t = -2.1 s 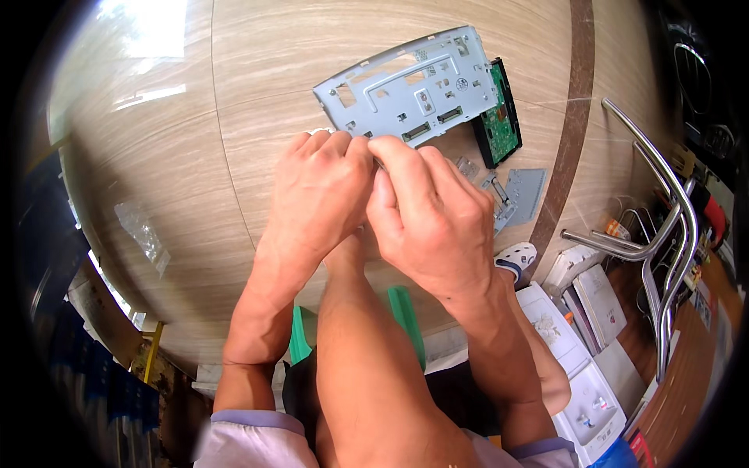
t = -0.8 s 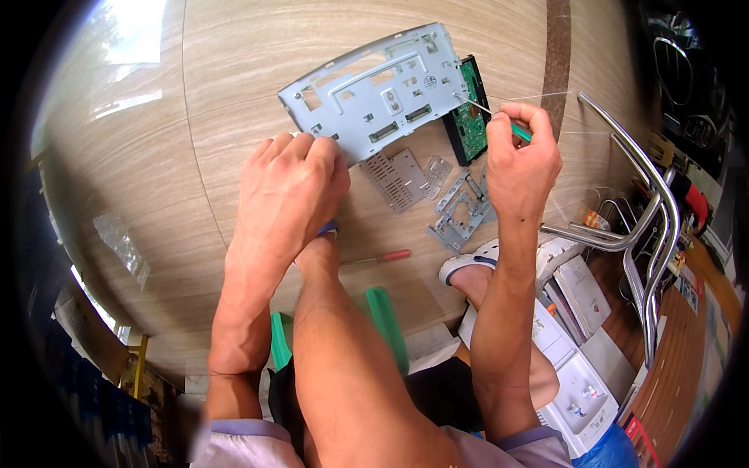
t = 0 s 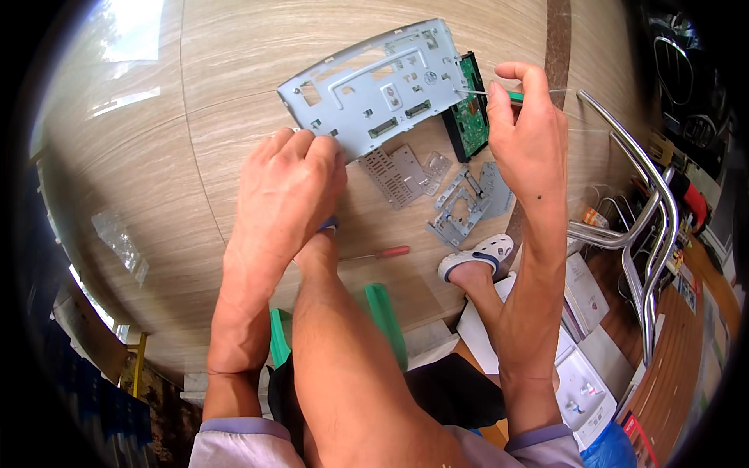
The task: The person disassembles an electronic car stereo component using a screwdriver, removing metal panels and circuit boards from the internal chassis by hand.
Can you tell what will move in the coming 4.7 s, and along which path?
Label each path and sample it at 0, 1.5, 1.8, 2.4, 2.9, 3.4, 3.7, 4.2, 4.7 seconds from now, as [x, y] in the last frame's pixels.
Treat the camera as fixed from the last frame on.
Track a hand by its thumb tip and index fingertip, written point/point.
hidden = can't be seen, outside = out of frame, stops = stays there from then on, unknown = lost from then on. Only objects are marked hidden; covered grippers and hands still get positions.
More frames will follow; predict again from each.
green-handled screwdriver: [503, 95] hidden [508, 105] [502, 94] [507, 101] [499, 98] [487, 92] [486, 92] [477, 94]

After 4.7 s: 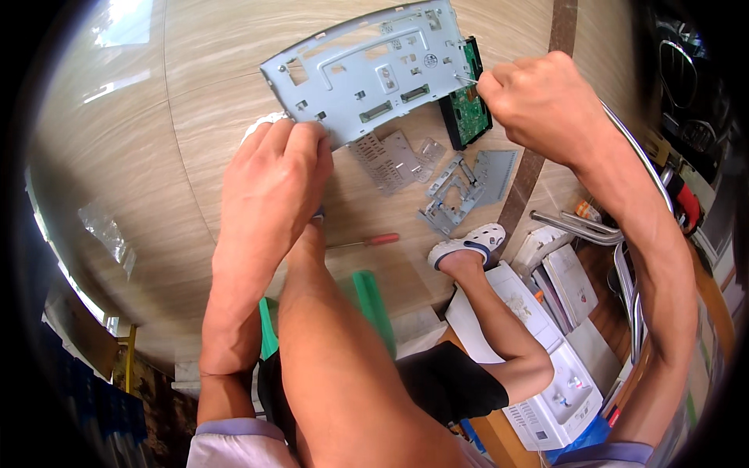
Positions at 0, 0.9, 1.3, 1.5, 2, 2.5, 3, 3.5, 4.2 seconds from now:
green-handled screwdriver: [480, 82] [485, 80] [497, 75] [504, 82] [507, 83] [507, 88] [509, 85] stops
left hand: [314, 147]/[313, 145] [315, 142]/[306, 154] [314, 142]/[304, 154] [316, 143]/[307, 152] [310, 146]/[300, 155] [310, 148]/[302, 155] [311, 141]/[306, 139] [314, 141]/[308, 133] [323, 138]/[306, 140]
right hand: [503, 95]/[508, 91] [488, 74]/[476, 49] [487, 68]/[490, 57] [488, 69]/[490, 56] [492, 74]/[492, 64] [494, 77]/[491, 54] [491, 77]/[498, 55] [502, 66]/[503, 56] [505, 68]/[503, 56]

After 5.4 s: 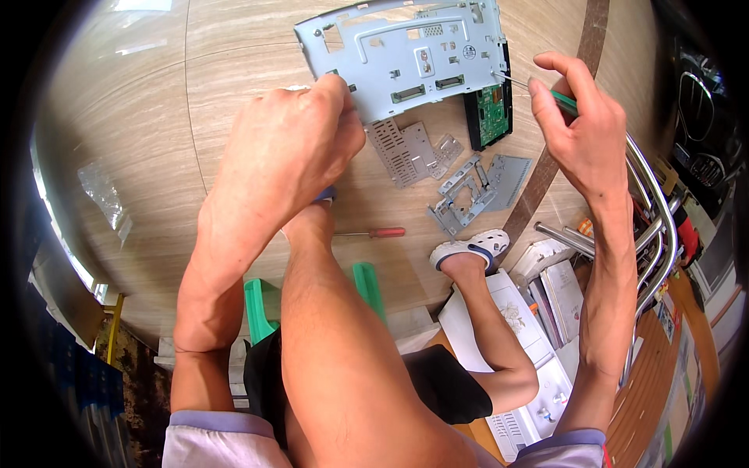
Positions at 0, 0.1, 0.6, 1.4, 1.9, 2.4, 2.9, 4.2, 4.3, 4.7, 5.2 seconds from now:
left hand: [345, 115]/[323, 119] [344, 115]/[322, 119] [336, 117]/[327, 111] [331, 132]/[338, 110] [321, 121]/[337, 105] [324, 125]/[332, 116] [328, 124]/[329, 115] [463, 94]/[473, 76] [489, 96]/[497, 62] [482, 84]/[485, 75] [466, 77]/[477, 67]

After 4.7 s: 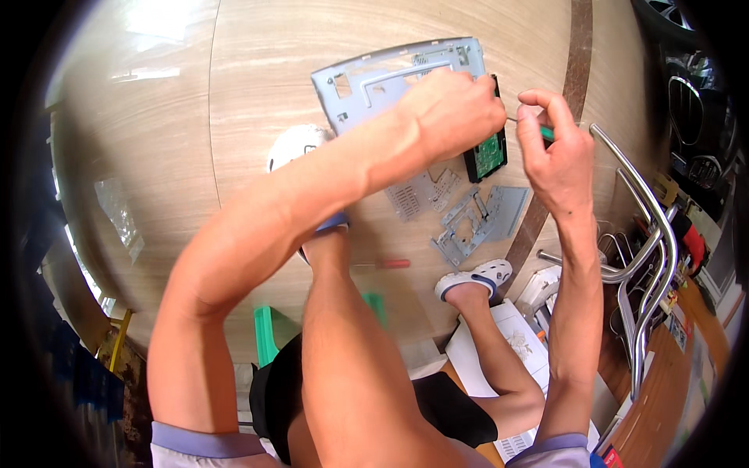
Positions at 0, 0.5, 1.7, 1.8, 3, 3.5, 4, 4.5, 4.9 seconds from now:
gray perforated metal chassis panel: [400, 90] [400, 90] [400, 90] [400, 90] [404, 109] [405, 109] [408, 109] [412, 110] [415, 114]
green-handled screwdriver: [532, 128] [523, 123] [521, 73] [522, 73] [522, 68] [521, 66] [500, 48] [498, 47] [505, 52]
left hand: [470, 120]/[473, 112] [457, 115]/[466, 105] [371, 17]/[368, 24] [366, 7]/[363, 14] [393, 20]/[370, 24] [396, 18]/[374, 23] [392, 21]/[369, 29] [391, 28]/[374, 29] [406, 27]/[385, 29]
right hand: [519, 112]/[524, 99] [510, 113]/[514, 97] [514, 61]/[512, 64] [513, 61]/[511, 64] [513, 54]/[510, 57] [512, 53]/[509, 56] [494, 38]/[500, 38] [505, 46]/[531, 52] [511, 52]/[528, 66]

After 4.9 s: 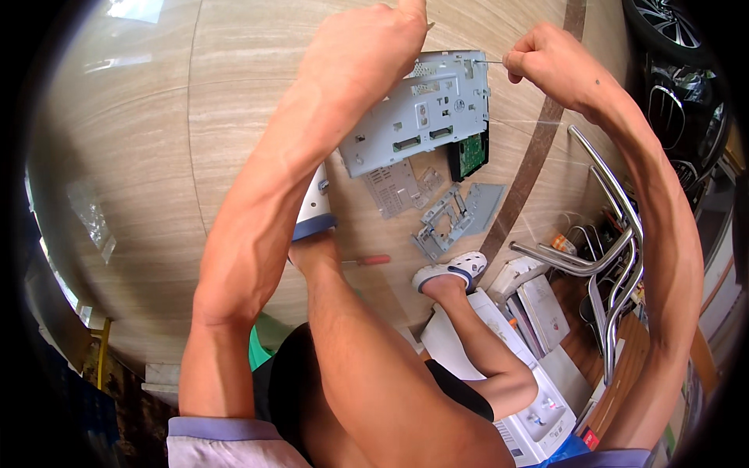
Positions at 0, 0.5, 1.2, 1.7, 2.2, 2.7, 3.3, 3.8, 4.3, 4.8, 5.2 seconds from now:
green-handled screwdriver: [508, 62] [506, 63] [521, 60] [528, 63] [529, 62] [525, 62] [527, 65] stops
right hand: [515, 63]/[527, 77] [515, 67]/[538, 70] [516, 51]/[518, 35] [506, 45]/[512, 33] [517, 52]/[524, 41] [519, 55]/[520, 41] [520, 57]/[517, 39] [521, 58]/[525, 45] [520, 65]/[523, 47] [516, 58]/[524, 45] [520, 58]/[523, 44]

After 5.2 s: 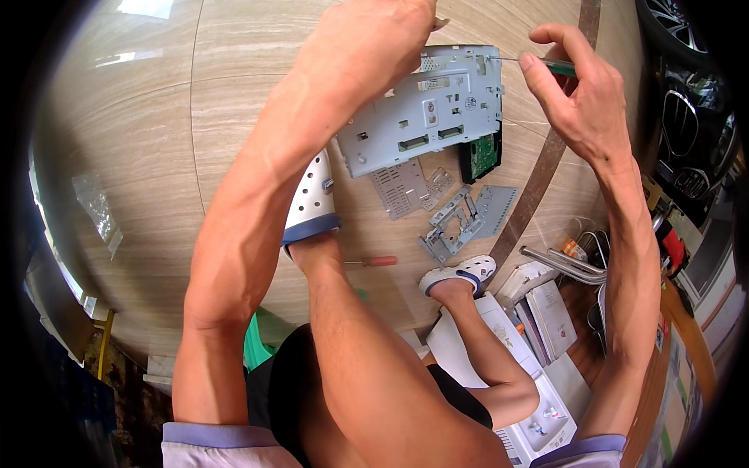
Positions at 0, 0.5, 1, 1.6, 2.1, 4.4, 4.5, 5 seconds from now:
green-handled screwdriver: [542, 64] [546, 66] [566, 57] [530, 72] [516, 69] [512, 67] stops
left hand: [420, 27]/[408, 23] [422, 25]/[406, 23] [426, 22]/[406, 23] [427, 24]/[406, 20] [423, 23]/[405, 20] [277, 29]/[273, 27] stops
right hand: [533, 53]/[535, 39] [540, 58]/[542, 39] [569, 43]/[569, 49] [498, 57]/[501, 54] stops

